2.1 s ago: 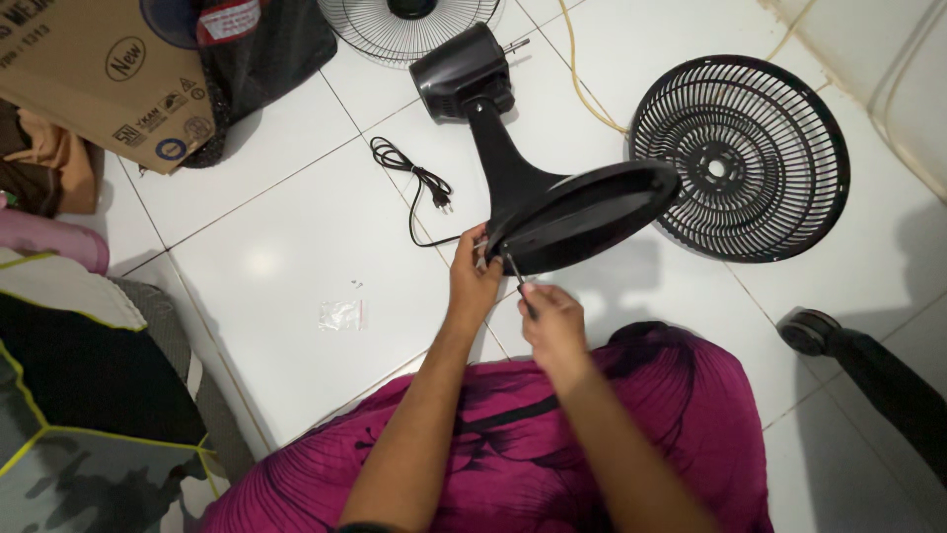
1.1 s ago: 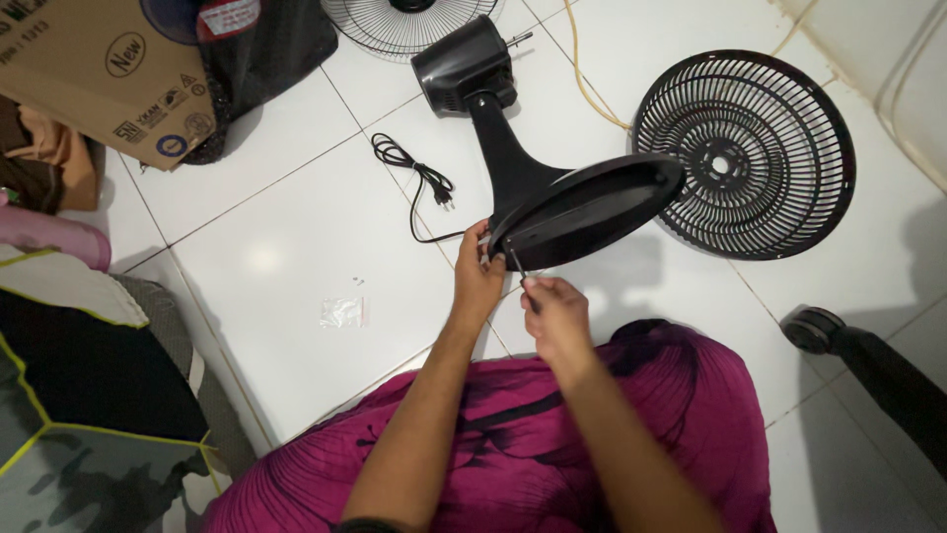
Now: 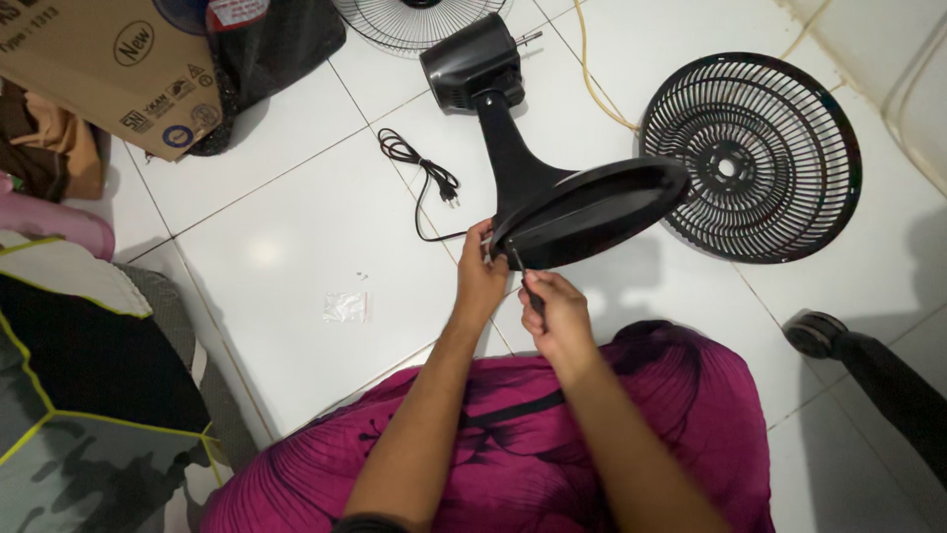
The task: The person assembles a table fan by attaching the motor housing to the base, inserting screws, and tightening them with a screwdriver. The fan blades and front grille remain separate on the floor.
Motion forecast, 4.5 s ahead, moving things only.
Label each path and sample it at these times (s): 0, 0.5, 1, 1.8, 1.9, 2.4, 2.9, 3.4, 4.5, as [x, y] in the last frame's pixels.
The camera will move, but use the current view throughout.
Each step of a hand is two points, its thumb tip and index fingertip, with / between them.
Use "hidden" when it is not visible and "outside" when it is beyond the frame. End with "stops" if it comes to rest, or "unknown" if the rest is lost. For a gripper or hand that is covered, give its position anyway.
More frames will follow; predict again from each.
black table fan body with base: [524, 170] [514, 176] [514, 176] [514, 176] [514, 176] [514, 176] [514, 176] [514, 176] [523, 192]
black-handled screwdriver: [531, 292] [534, 307] [575, 302] [628, 323] [626, 323] [643, 308] [654, 253] [648, 245] [659, 247]
small silver screw: hidden hidden hidden [566, 264] [574, 265] [601, 261] [623, 214] [630, 207] hidden
left hand: [502, 257]/[495, 220] [480, 264]/[459, 216] [352, 267]/[355, 260] [555, 262]/[557, 246] [561, 262]/[562, 250] [587, 259]/[585, 252] [618, 223]/[598, 220] [610, 222]/[592, 220] [630, 155]/[604, 180]
right hand: [530, 279]/[527, 278] [534, 289]/[530, 287] [575, 287]/[568, 281] [618, 337]/[618, 309] [620, 336]/[619, 308] [638, 315]/[641, 289] [646, 264]/[656, 240] [644, 255]/[652, 234] [657, 252]/[665, 246]

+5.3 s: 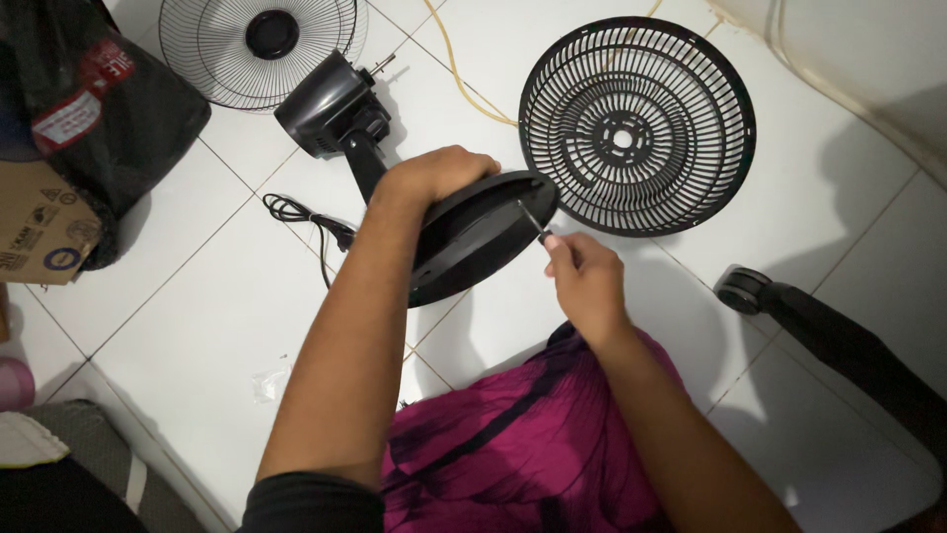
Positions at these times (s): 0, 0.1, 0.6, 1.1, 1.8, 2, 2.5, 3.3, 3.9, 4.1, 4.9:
left hand: [490, 172]/[489, 189] [491, 176]/[494, 190] [504, 173]/[489, 187] [506, 168]/[493, 184] [506, 163]/[493, 182] stops

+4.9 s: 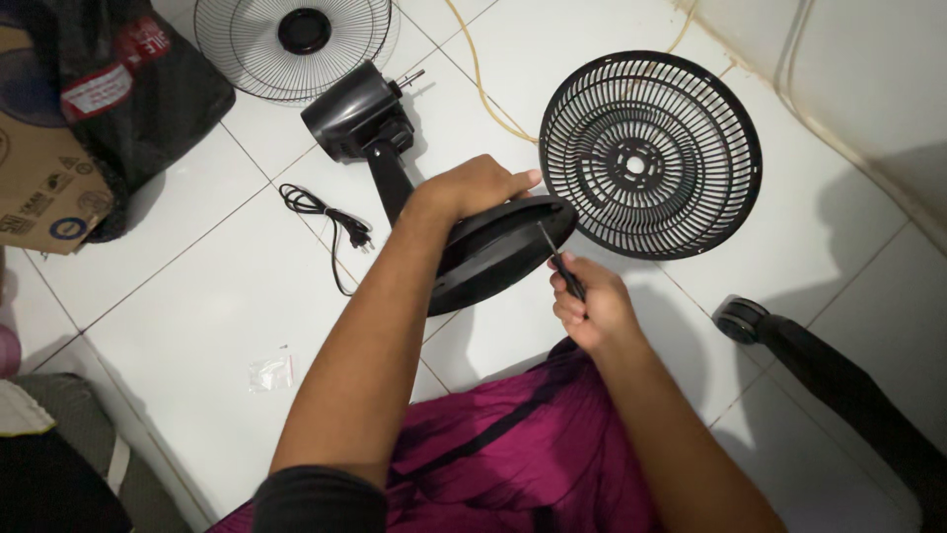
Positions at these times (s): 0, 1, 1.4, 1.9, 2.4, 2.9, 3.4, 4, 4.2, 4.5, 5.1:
black table fan body with base: [454, 232] [453, 235] [454, 234] [458, 234] [419, 235] [419, 235] [419, 235] [402, 226] [384, 223] [369, 218] [369, 218]
black-handled screwdriver: [561, 265] [564, 270] [562, 254] [562, 255] [568, 275] [535, 283] [564, 281] [576, 194] [552, 206] [550, 218] [538, 304]
small silver screw: [283, 346] [283, 346] [283, 346] [283, 346] hidden hidden hidden hidden hidden hidden [504, 266]
left hand: [538, 175]/[518, 203] [539, 177]/[520, 207] [540, 180]/[523, 205] [541, 178]/[522, 207] [529, 151]/[520, 167] [280, 309]/[270, 306] [282, 335]/[283, 333] [279, 343]/[269, 340] [289, 342]/[271, 342] [388, 333]/[380, 334] [494, 266]/[494, 255]
right hand: [565, 257]/[558, 264] [567, 255]/[558, 265] [558, 259]/[559, 255] [554, 259]/[553, 246] [569, 257]/[556, 261] [541, 296]/[532, 281] [564, 296]/[558, 281] [545, 208]/[556, 196] [525, 218]/[536, 207] [534, 229]/[545, 211] [536, 319]/[535, 290]

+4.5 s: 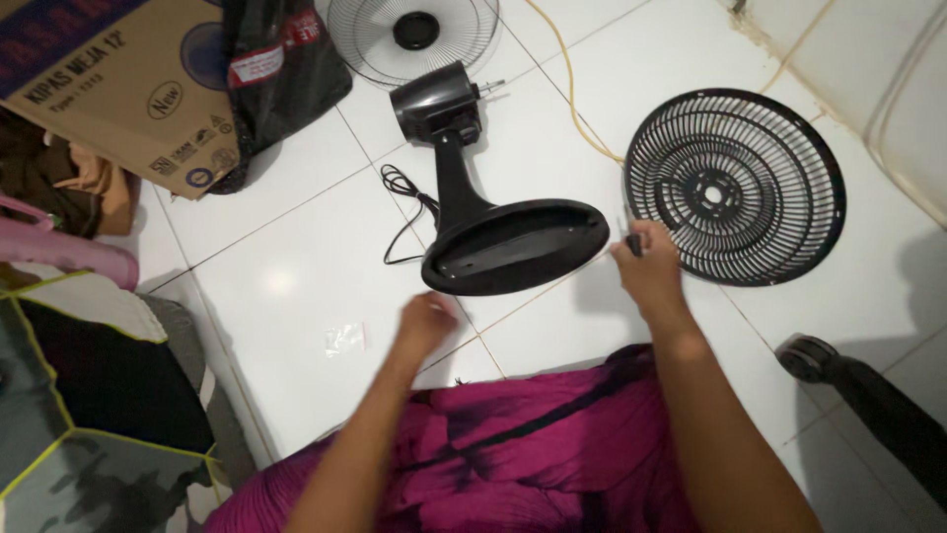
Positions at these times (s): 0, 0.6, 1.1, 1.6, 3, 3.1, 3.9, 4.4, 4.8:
black table fan body with base: [463, 207] [463, 207] [463, 207] [463, 207] [481, 216] [481, 220] [498, 259] stops
black-handled screwdriver: [632, 237] [611, 312] [608, 312] [601, 292] [613, 283] [623, 283] [628, 281] [624, 286] [622, 294]
left hand: [453, 320]/[447, 319] [570, 272]/[570, 263] [573, 273]/[570, 270] [573, 264]/[562, 264] [506, 260]/[539, 219] [520, 269]/[544, 230] [581, 214]/[585, 224] [582, 218]/[578, 238] [583, 223]/[579, 239]
right hand: [614, 245]/[628, 229] [608, 326]/[610, 298] [606, 323]/[606, 295] [597, 305]/[602, 284] [605, 291]/[619, 292] [617, 290]/[627, 292] [623, 290]/[641, 281] [620, 295]/[632, 290] [626, 288]/[616, 296]

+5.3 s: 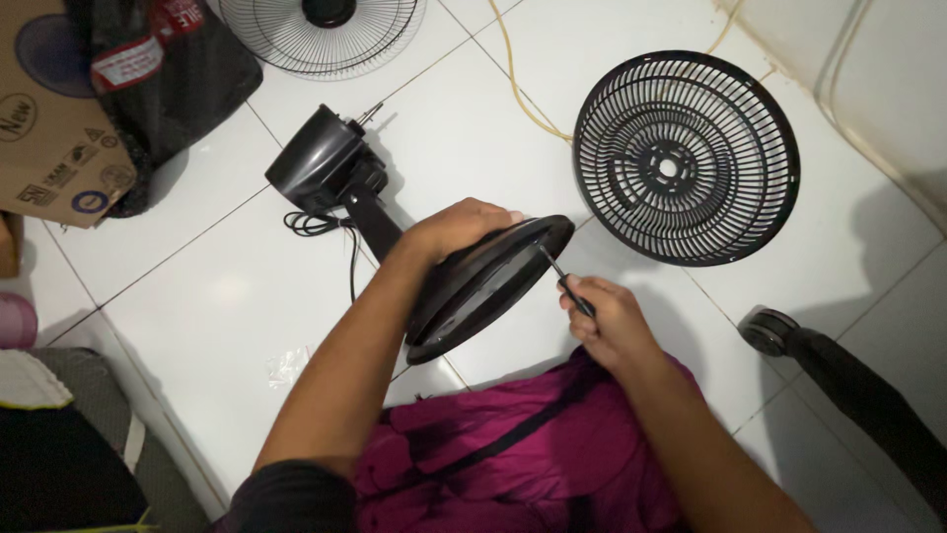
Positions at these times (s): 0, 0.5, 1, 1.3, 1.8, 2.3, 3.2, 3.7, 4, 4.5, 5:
black table fan body with base: [435, 274] [442, 274] [437, 274] [437, 277] [439, 278] [437, 280] [416, 277] [429, 269] [415, 281] [414, 322] [372, 374]
black-handled screwdriver: [567, 286] [570, 286] [571, 286] [573, 276] [571, 277] [569, 278] [579, 273] [596, 266] [591, 266] [591, 257] [553, 326]
left hand: [518, 218]/[519, 235] [521, 218]/[520, 234] [516, 220]/[519, 234] [516, 220]/[523, 232] [517, 223]/[527, 232] [517, 224]/[525, 237] [383, 193]/[378, 184] [391, 213]/[384, 219] [374, 222]/[347, 207] [357, 224]/[316, 164] [302, 297]/[312, 234]
right hand: [575, 282]/[565, 291] [576, 281]/[569, 289] [577, 276]/[565, 287] [573, 284]/[583, 273] [568, 282]/[571, 282] [565, 281]/[563, 275] [580, 289]/[579, 269] [595, 276]/[600, 259] [594, 278]/[596, 259] [600, 264]/[599, 250] [409, 276]/[403, 234]

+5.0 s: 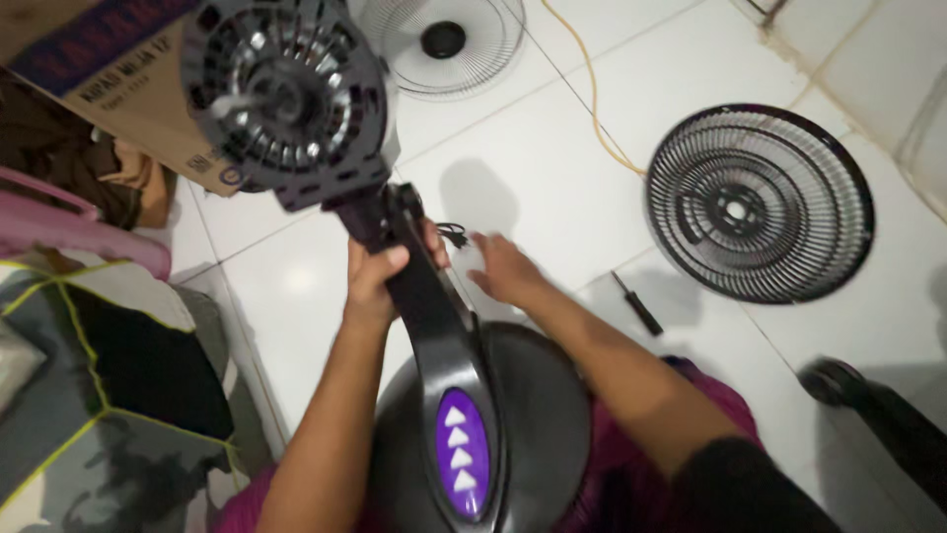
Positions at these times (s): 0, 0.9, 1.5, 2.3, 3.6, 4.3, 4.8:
black table fan body with base: [441, 333] [483, 257] [486, 260] [474, 262] [503, 249] [464, 271] [491, 234]
bundled black power cord: [451, 234] [592, 161] [544, 241] stops
left hand: [401, 254]/[415, 209] [483, 247]/[485, 208] [487, 248]/[487, 208] [429, 260]/[410, 241] [378, 345]/[358, 312] [411, 339]/[403, 302] [305, 376]/[267, 336]
right hand: [472, 274]/[473, 236] [589, 191]/[586, 180] [537, 264]/[544, 250] [540, 220]/[548, 197] [466, 276]/[475, 248] [618, 257]/[632, 242] [599, 268]/[607, 260]

